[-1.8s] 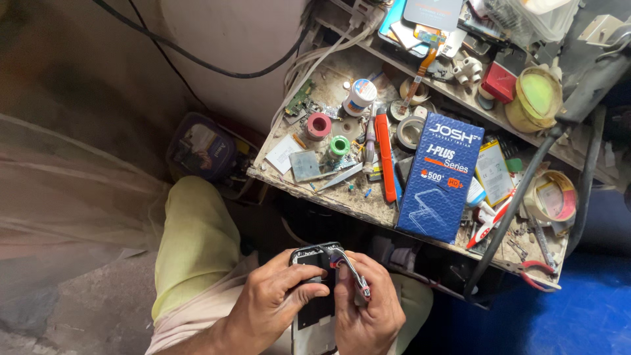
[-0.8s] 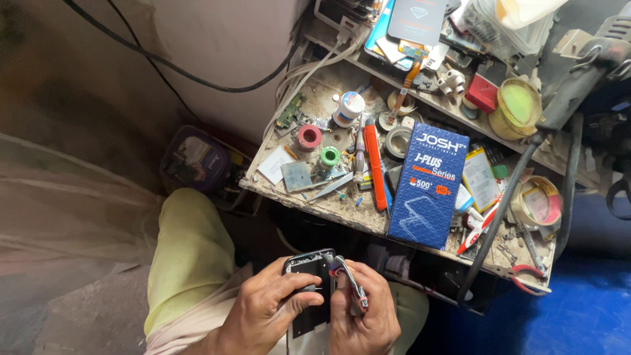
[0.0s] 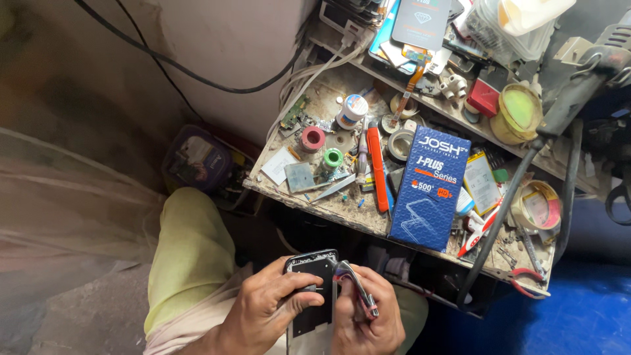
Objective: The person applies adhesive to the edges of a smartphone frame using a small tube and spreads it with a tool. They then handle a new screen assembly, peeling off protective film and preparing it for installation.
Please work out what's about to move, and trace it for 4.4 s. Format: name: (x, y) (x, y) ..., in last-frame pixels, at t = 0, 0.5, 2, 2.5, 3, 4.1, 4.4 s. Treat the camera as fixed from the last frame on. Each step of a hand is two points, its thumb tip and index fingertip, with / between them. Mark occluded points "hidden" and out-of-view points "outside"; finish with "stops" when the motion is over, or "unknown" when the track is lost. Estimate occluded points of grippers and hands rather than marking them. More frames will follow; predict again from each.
smartphone frame: (311, 312) (309, 317) (311, 323) (295, 299) (305, 288) stops
red and blue adhesive tube: (360, 290) (348, 292) (378, 256) (365, 289) (365, 282) stops
small black adhesive tube cap: (307, 289) hidden (305, 303) (283, 264) (298, 257) (298, 264) (298, 264)
left hand: (319, 302)/(316, 281) (319, 306)/(316, 282) (316, 318)/(318, 301) (294, 280)/(300, 266) (312, 272)/(315, 255) (309, 279)/(314, 262) (310, 281)/(314, 262)
right hand: (344, 278)/(352, 276) (331, 282)/(342, 278) (373, 259)/(367, 253) (361, 293)/(360, 275) (356, 285)/(352, 269) (349, 282)/(343, 272) (348, 282)/(342, 273)

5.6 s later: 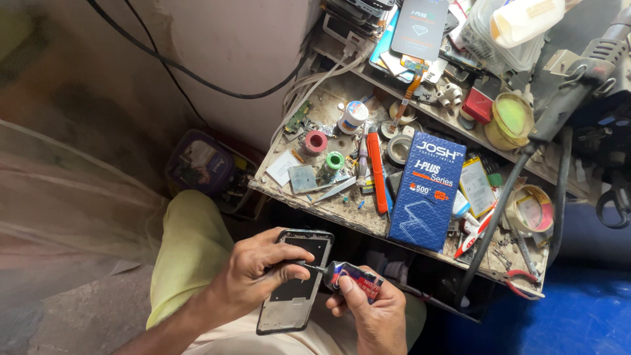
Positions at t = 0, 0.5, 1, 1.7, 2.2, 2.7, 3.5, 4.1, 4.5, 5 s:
smartphone frame: (295, 283) (295, 285) (295, 285) (294, 284) (288, 286) (291, 287) (288, 289) (289, 289) (289, 279) (283, 290)
red and blue adhesive tube: (355, 280) (355, 279) (354, 278) (353, 278) (351, 278) (352, 278) (351, 277) (351, 277) (347, 277) (451, 268)
small black adhesive tube cap: (295, 262) (294, 262) (295, 262) (293, 264) (292, 265) (297, 268) (303, 270) (301, 270) (308, 270) (421, 243)
left hand: (307, 277)/(308, 257) (305, 276)/(307, 258) (306, 277)/(308, 257) (305, 278)/(307, 260) (301, 279)/(303, 261) (303, 281)/(306, 264) (303, 282)/(304, 265) (302, 283)/(303, 264) (305, 284)/(305, 263) (289, 275)/(297, 252)
right hand: (344, 279)/(338, 276) (344, 278)/(338, 273) (344, 277)/(339, 273) (344, 278)/(338, 275) (343, 276)/(335, 276) (343, 275)/(335, 273) (344, 274)/(334, 273) (345, 274)/(335, 273) (339, 275)/(331, 274) (449, 268)/(466, 258)

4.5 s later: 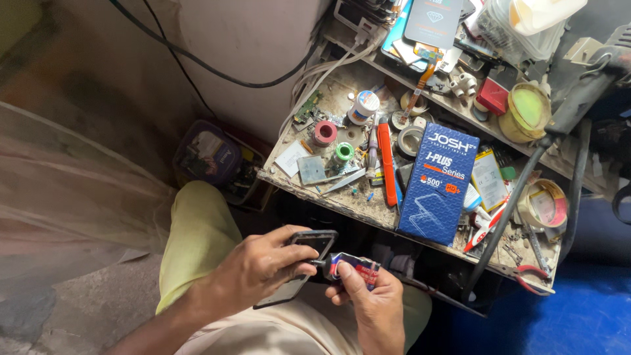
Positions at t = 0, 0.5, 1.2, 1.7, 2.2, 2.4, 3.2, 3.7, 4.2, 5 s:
smartphone frame: (296, 270) (290, 281) (289, 278) (284, 277) (287, 277) (293, 277) (297, 275) (297, 274) (291, 288) (292, 309)
red and blue adhesive tube: (353, 270) (458, 264) (491, 248) (512, 238) stops
small black adhesive tube cap: (315, 262) (430, 238) hidden hidden hidden hidden hidden hidden hidden hidden
left hand: (312, 276)/(312, 255) (295, 267)/(304, 244) (294, 264)/(304, 250) (290, 261)/(299, 248) (293, 258)/(302, 247) (298, 257)/(305, 246) (305, 242)/(303, 244) (303, 241)/(303, 243) (298, 274)/(294, 266) (301, 300)/(301, 238)
right hand: (345, 268)/(337, 267) (457, 264)/(475, 255) (472, 211)/(481, 208) (439, 199)/(448, 197) (444, 203)/(450, 198) (443, 200)/(452, 201) (326, 259)/(332, 246) (318, 253)/(324, 243) (328, 253)/(332, 244) (317, 260)/(318, 250)

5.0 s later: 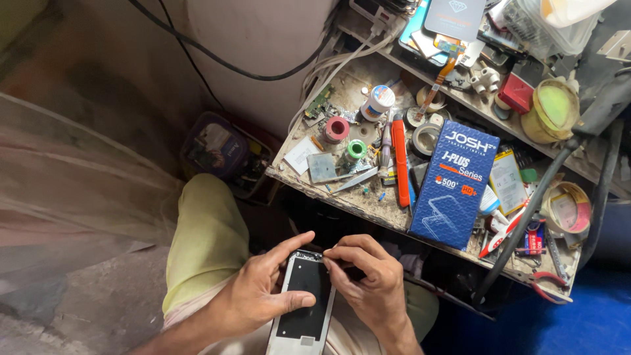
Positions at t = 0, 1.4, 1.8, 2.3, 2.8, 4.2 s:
smartphone frame: (302, 310) (302, 319) stops
left hand: (311, 301)/(312, 236) (313, 263)/(314, 263) (313, 264)/(312, 266) (313, 264)/(312, 267) (305, 265)/(313, 267) (313, 273)/(314, 270)
right hand: (328, 260)/(330, 250) (329, 275)/(330, 260) (327, 269)/(325, 265) (326, 271)/(325, 268) (325, 273)/(330, 268) (326, 276)/(328, 268)

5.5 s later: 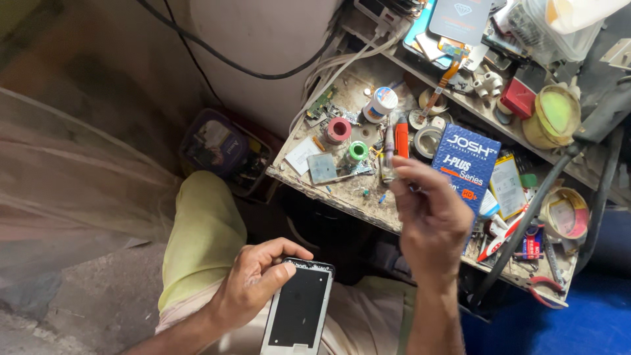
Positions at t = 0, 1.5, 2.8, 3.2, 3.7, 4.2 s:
metal tweezers: hidden (382, 296) (370, 303) stops
left hand: (291, 268)/(307, 262) (300, 264)/(308, 261) stops
right hand: (397, 180)/(403, 169) (339, 280)/(347, 268) (327, 278)/(334, 265) stops

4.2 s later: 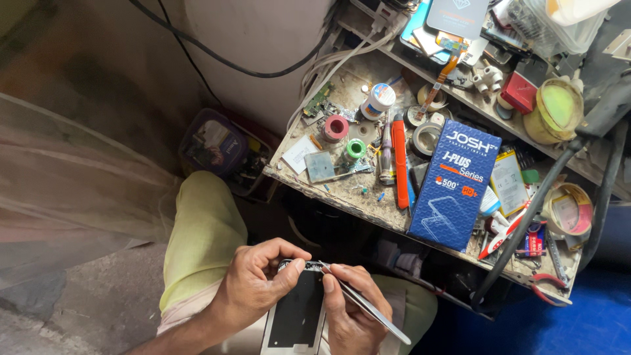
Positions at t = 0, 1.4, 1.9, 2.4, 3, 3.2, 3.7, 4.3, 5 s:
smartphone frame: (296, 317) (296, 317) (295, 318) (294, 318) (294, 318) (294, 317) (296, 317) (298, 317) (283, 300)
metal tweezers: (368, 305) (369, 303) (365, 302) (364, 303) (363, 304) (363, 303) (368, 302) (376, 303) (432, 240)
left hand: (302, 265)/(306, 261) (293, 267)/(304, 262) (305, 267)/(306, 265) (305, 266)/(305, 265) (305, 266)/(305, 266) (305, 266)/(305, 263) (279, 254)/(304, 261) (277, 251)/(304, 262) (280, 270)/(283, 228)
right hand: (326, 279)/(332, 265) (327, 279)/(335, 266) (325, 278)/(333, 265) (323, 280)/(332, 267) (322, 279)/(331, 266) (323, 280)/(333, 267) (327, 279)/(335, 266) (337, 281)/(345, 267) (399, 242)/(393, 231)

